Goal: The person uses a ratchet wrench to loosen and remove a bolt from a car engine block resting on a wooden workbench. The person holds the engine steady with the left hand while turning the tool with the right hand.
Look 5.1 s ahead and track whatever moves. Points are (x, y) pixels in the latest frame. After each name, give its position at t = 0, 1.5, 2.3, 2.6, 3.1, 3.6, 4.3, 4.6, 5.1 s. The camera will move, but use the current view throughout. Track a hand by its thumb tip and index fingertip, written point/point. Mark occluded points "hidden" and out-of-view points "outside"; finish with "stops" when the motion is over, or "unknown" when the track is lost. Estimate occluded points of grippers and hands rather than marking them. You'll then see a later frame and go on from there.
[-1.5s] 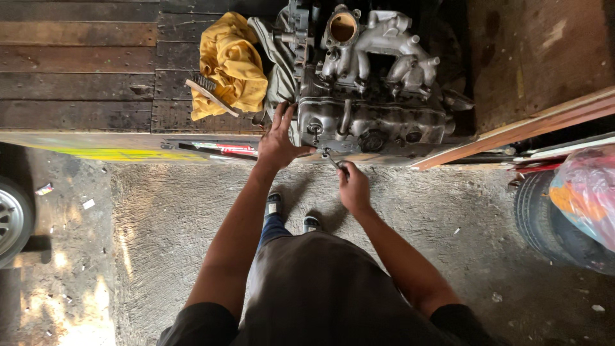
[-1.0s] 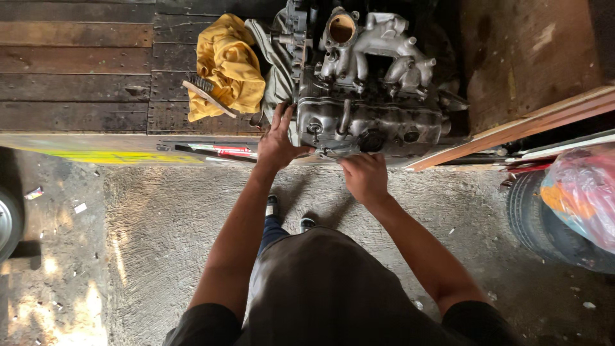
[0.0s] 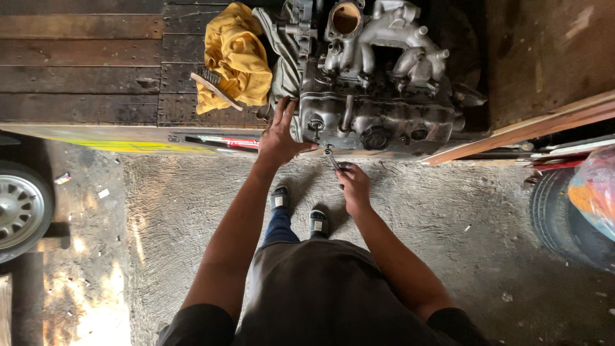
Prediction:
metal wrench: (335, 164) (332, 171) (341, 159) (347, 141) (348, 186) (345, 173) (352, 160) (351, 151) (361, 158)
right hand: (339, 172)/(339, 168) (337, 179)/(337, 174) (348, 165)/(351, 161) (356, 153)/(349, 146) (355, 194)/(351, 190) (346, 178)/(348, 174) (351, 163)/(355, 161) (359, 158)/(358, 154) (366, 166)/(369, 165)

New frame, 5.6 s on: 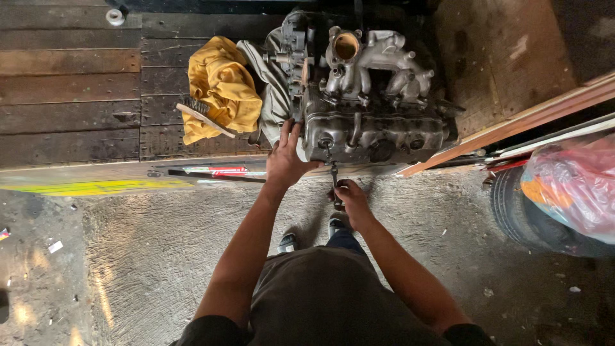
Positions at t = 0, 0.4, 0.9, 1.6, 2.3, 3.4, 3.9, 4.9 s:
metal wrench: (335, 185) (332, 183) (335, 183) (338, 181) (356, 167) (335, 180) (351, 171) (337, 185)
right hand: (337, 188)/(335, 186) (332, 185)/(331, 180) (336, 188)/(334, 185) (339, 185)/(339, 182) (361, 172)/(366, 170) (335, 187)/(335, 184) (358, 174)/(359, 168) (338, 190)/(337, 185)

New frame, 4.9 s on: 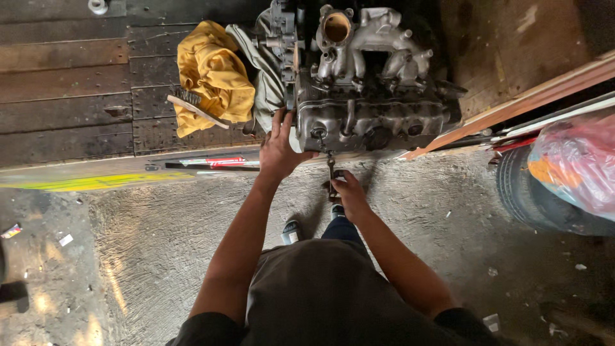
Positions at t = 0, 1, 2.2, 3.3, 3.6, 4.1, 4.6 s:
metal wrench: (332, 176) (332, 169) (331, 174) (343, 153) (351, 152) (332, 172) (333, 169)
right hand: (334, 181)/(333, 175) (331, 172)/(333, 173) (333, 179)/(332, 175) (359, 165)/(352, 156) (360, 158)/(359, 152) (334, 177)/(334, 175) (335, 170)/(336, 171)

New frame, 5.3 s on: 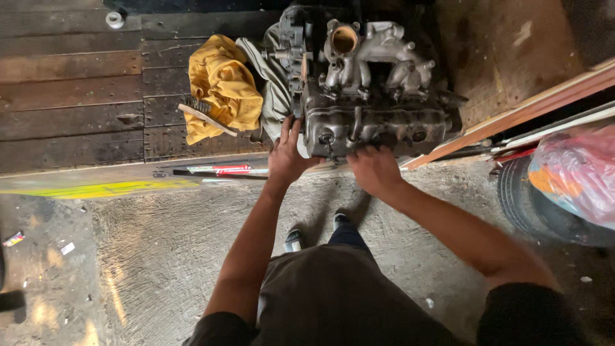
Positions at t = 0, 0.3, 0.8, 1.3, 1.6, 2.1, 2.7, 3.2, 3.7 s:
metal wrench: (347, 159) (361, 169) (339, 180) (338, 180) (340, 177) (346, 161) (342, 178) (336, 176) (347, 170)
right hand: (359, 168)/(356, 161) (363, 176)/(367, 173) (341, 183)/(339, 182) (340, 183)/(338, 182) (342, 180)/(342, 178) (355, 164)/(355, 166) (344, 181)/(345, 180) (338, 178)/(337, 177) (350, 175)/(353, 172)

